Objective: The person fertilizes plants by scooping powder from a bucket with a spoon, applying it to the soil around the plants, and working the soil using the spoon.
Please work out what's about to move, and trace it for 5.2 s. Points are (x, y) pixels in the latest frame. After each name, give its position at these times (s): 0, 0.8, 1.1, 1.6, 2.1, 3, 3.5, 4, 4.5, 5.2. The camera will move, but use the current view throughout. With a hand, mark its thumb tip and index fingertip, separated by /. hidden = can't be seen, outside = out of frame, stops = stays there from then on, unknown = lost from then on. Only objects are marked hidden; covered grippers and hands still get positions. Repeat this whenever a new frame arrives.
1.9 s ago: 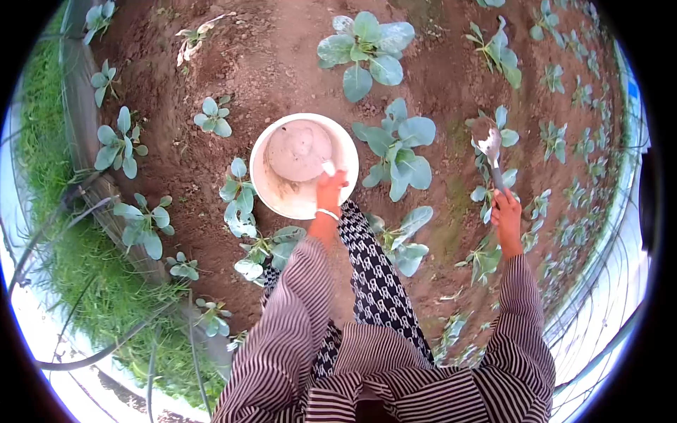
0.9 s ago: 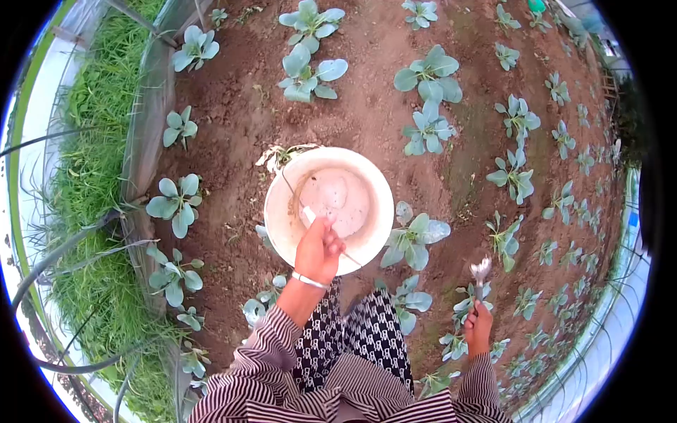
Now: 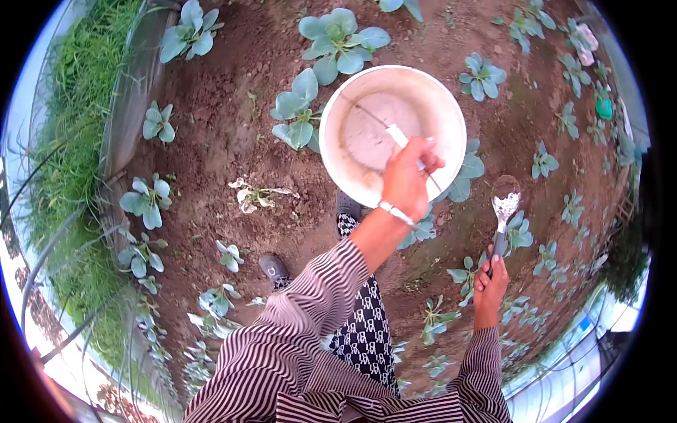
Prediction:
white plastic bucket: (392, 137) (395, 110) stops
metal spoon with gray handle: (501, 220) (423, 122) (401, 110) (397, 99) (393, 87) (228, 176) (243, 218) (254, 223) (262, 235) (226, 222)
left hand: (428, 141)/(421, 146) (332, 202)/(334, 203) (299, 202)/(298, 201) (287, 220)/(285, 215) (264, 215)/(261, 205) (301, 252)/(299, 243) (286, 248)/(286, 241) (286, 251)/(284, 244) (283, 249)/(281, 243) (288, 244)/(287, 238)
right hand: (497, 256)/(492, 247) (440, 143)/(439, 148) (404, 106)/(405, 113) (400, 104)/(400, 109) (413, 95)/(405, 100) (249, 182)/(250, 182) (260, 218)/(249, 215) (269, 215)/(255, 221) (278, 229)/(265, 231) (241, 226)/(237, 217)

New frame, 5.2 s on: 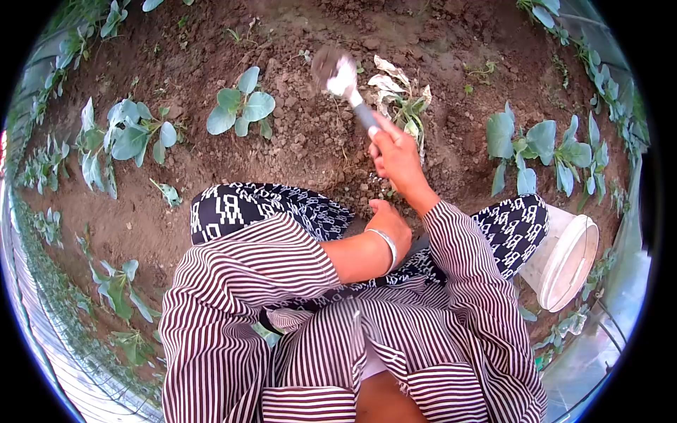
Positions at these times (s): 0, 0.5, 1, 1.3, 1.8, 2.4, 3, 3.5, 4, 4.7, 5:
metal spoon with gray handle: (352, 93) (533, 177) (608, 247) (624, 271) (558, 232) (574, 228) (617, 248) (577, 62) outside outside outside
left hand: (389, 244)/(387, 232) (432, 191)/(409, 180) (465, 240)/(432, 234) (438, 170)/(405, 174) (371, 157)/(359, 157) (386, 146)/(370, 147) (420, 146)/(402, 148) (338, 22)/(338, 20) outside outside outside
right hand: (373, 132)/(371, 113) (551, 80)/(542, 85) (634, 177)/(629, 178) (621, 289)/(614, 289) (559, 236)/(562, 244) (574, 247)/(569, 254) (617, 274)/(611, 270) (607, 102)/(595, 105) outside outside outside

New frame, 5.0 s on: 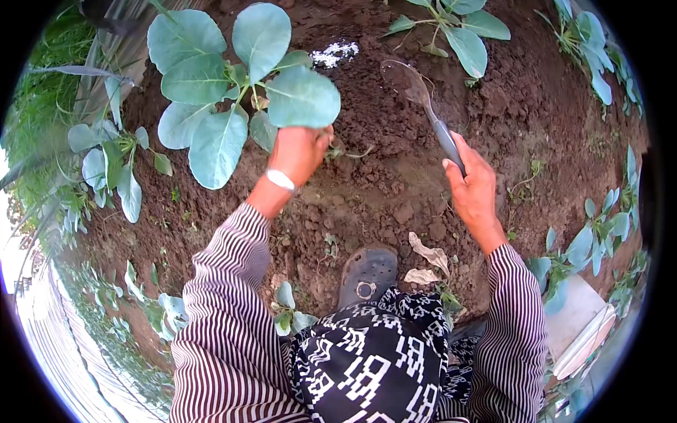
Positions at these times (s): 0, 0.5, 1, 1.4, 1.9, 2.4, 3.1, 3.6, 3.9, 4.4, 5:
metal spoon with gray handle: (427, 108) (392, 184) (370, 137) (354, 82) (410, 123) (404, 96) hidden hidden hidden hidden (592, 351)
small green weed: (341, 152) (316, 159) (270, 186) stops
left hand: (327, 134)/(326, 130) (296, 165)/(296, 159) (305, 203)/(301, 180) (397, 233)/(400, 224) (405, 297)/(402, 294) (395, 292)/(404, 288) (381, 262)/(382, 259) (370, 244)/(369, 243) (390, 231)/(387, 230) (440, 205)/(440, 200) (552, 380)/(568, 363)
right hand: (452, 160)/(456, 131) (434, 220)/(430, 192) (415, 163)/(398, 137) (385, 117)/(379, 89) (438, 157)/(439, 133) (431, 138)/(436, 118) unknown

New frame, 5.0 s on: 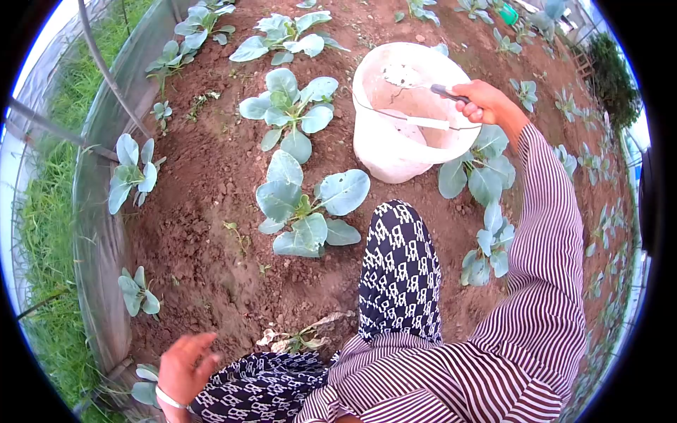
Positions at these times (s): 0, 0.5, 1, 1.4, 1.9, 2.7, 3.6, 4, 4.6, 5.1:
metal spoon with gray handle: (423, 86) (293, 95) (159, 219) (153, 222) (170, 242) (165, 259) (166, 268) (188, 276) (173, 274) (197, 297)
left hand: (214, 359)/(209, 339) (226, 371)/(228, 373) (268, 358)/(273, 363) (268, 361)/(270, 363) (264, 361)/(266, 363) (256, 360)/(257, 362) (258, 361)/(259, 360) (257, 363)/(257, 361) (257, 362)/(257, 359) (171, 367)/(170, 365)
right hand: (451, 90)/(448, 97) (333, 80)/(335, 89) (171, 223)/(172, 218) (178, 228)/(162, 219) (190, 245)/(177, 239) (179, 278)/(175, 263) (178, 286)/(180, 278) (194, 302)/(197, 285) (188, 300)/(187, 297) (207, 308)/(221, 305)

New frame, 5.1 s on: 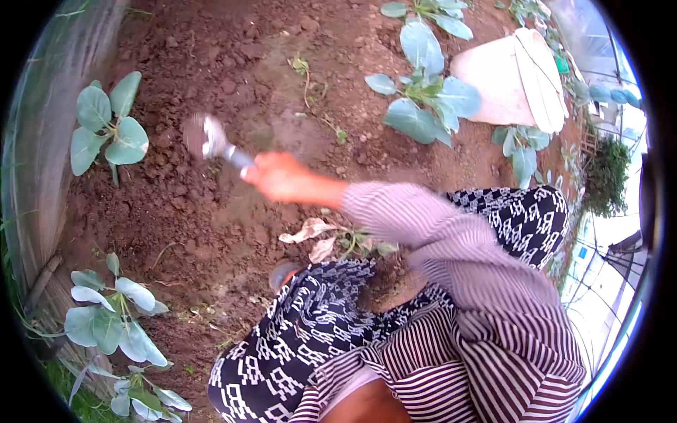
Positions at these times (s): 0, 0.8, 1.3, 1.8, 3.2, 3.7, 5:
metal spoon with gray handle: (224, 149) (607, 132) (558, 97) (524, 105) (615, 85) (464, 64) (468, 83)
left hand: (133, 276)/(130, 272) (257, 271)/(258, 265) (135, 391)/(122, 364) (416, 357)/(399, 327) (451, 51)/(454, 67) (483, 136)/(467, 107) (479, 142)/(465, 112)
right hand: (241, 171)/(259, 173) (620, 157)/(619, 158) (559, 104)/(567, 110) (524, 111)/(531, 113) (625, 121)/(612, 115) (486, 83)/(477, 89) (478, 93)/(475, 98)

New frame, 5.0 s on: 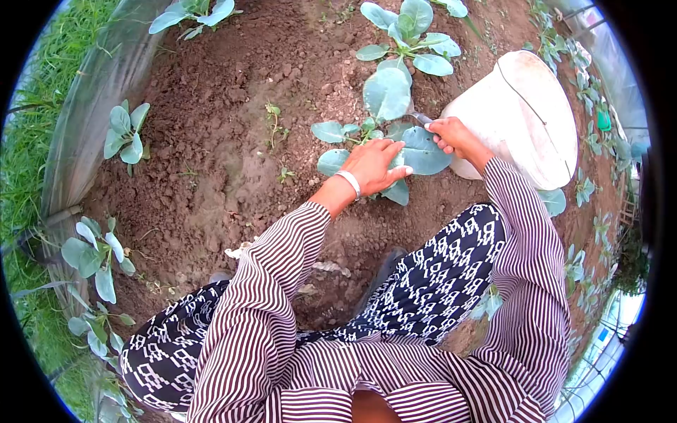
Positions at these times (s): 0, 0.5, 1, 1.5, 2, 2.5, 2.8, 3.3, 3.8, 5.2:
metal spoon with gray handle: (419, 116) (419, 113) (344, 99) (324, 185) (303, 132) (331, 195) (401, 225) (341, 227) (326, 223) (337, 37)
thin trailing weed sprig: (274, 119) (274, 119) (274, 119) (274, 119) (274, 119) (263, 114) hidden hidden hidden (234, 39)
left hand: (408, 171)/(399, 143) (403, 161)/(386, 129) (360, 213)/(360, 164) (262, 185)/(277, 163) (264, 166)/(278, 160) (247, 101)/(248, 102) (227, 79)/(226, 66) (238, 77)/(239, 70) (233, 73)/(235, 68) (249, 89)/(253, 79)
right hand: (429, 126)/(429, 132) (433, 127)/(433, 132) (384, 119)/(377, 114) (383, 202)/(358, 183) (330, 165)/(327, 142) (359, 241)/(351, 209) (391, 252)/(407, 242) (335, 257)/(353, 234) (319, 260)/(336, 236) (358, 45)/(349, 42)

